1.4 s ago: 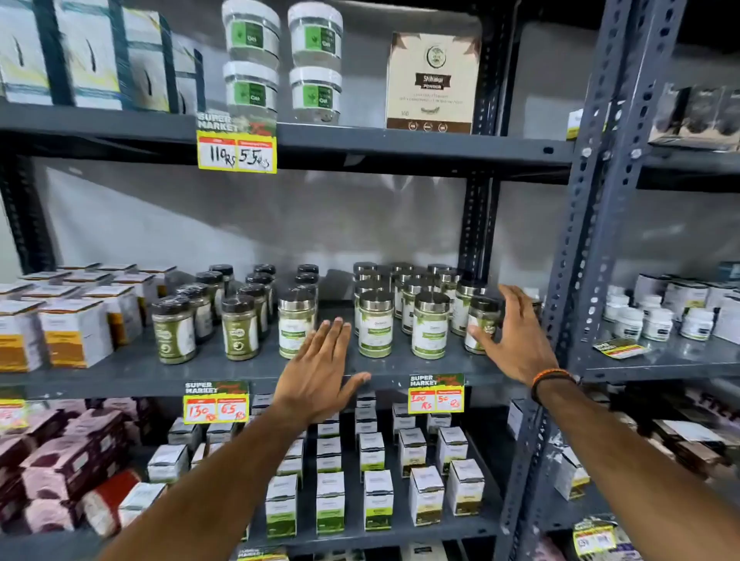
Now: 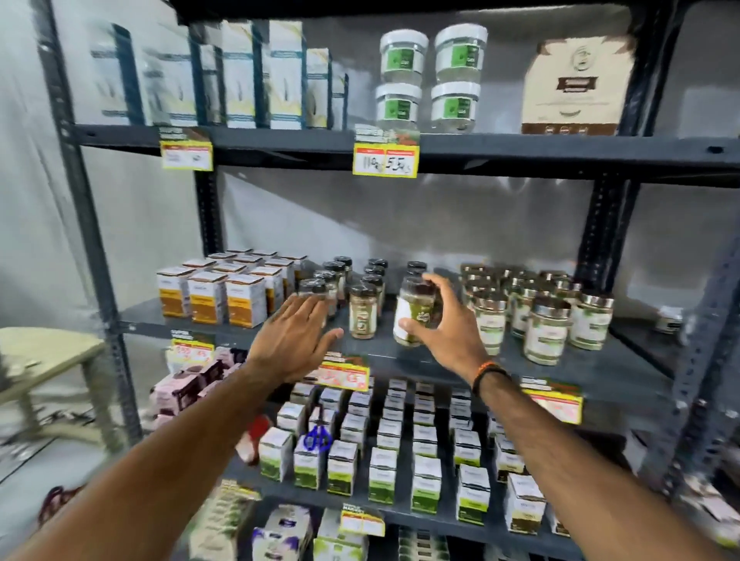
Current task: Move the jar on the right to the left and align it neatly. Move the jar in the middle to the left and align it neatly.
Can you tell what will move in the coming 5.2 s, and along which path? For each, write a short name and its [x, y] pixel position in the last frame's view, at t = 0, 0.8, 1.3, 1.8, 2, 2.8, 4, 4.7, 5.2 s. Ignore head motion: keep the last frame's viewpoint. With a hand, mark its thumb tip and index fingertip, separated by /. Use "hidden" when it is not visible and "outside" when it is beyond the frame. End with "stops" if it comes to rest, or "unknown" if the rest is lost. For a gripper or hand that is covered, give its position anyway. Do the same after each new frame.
small green jar with dark lid: [414, 310] [381, 321] stops
wide white-labelled jar with silver lid: [412, 309] [412, 309] [412, 309] [417, 308] [445, 291] [619, 341] [610, 337] stops
left hand: [339, 328]/[326, 308] [301, 343]/[291, 325] [301, 343]/[291, 325] [301, 341]/[292, 324] [316, 309]/[304, 291] [473, 367]/[450, 338] [474, 366]/[451, 339] [493, 332]/[478, 287] [322, 296]/[307, 267]
right hand: [401, 323]/[422, 276] [366, 336]/[394, 289] [409, 310]/[436, 283] [404, 324]/[429, 281] [432, 307]/[460, 261] [607, 353]/[639, 308] [587, 364]/[601, 354] [551, 328]/[581, 300] [381, 329]/[415, 300]

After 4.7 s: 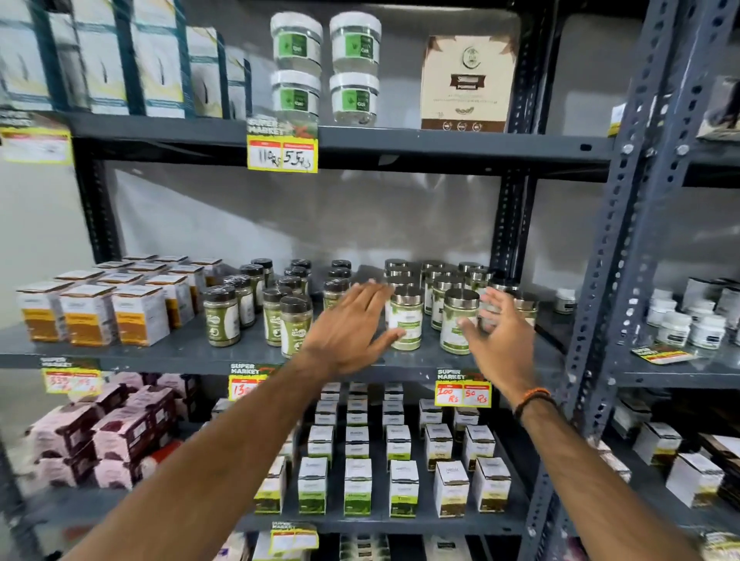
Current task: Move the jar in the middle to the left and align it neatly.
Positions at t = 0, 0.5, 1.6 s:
small green jar with dark lid: [295, 326] [295, 326] [332, 317]
left hand: [404, 328]/[390, 284] [223, 304]/[207, 273] [208, 349]/[194, 336]
right hand: [458, 320]/[485, 290] [294, 335]/[331, 301] [313, 340]/[337, 337]

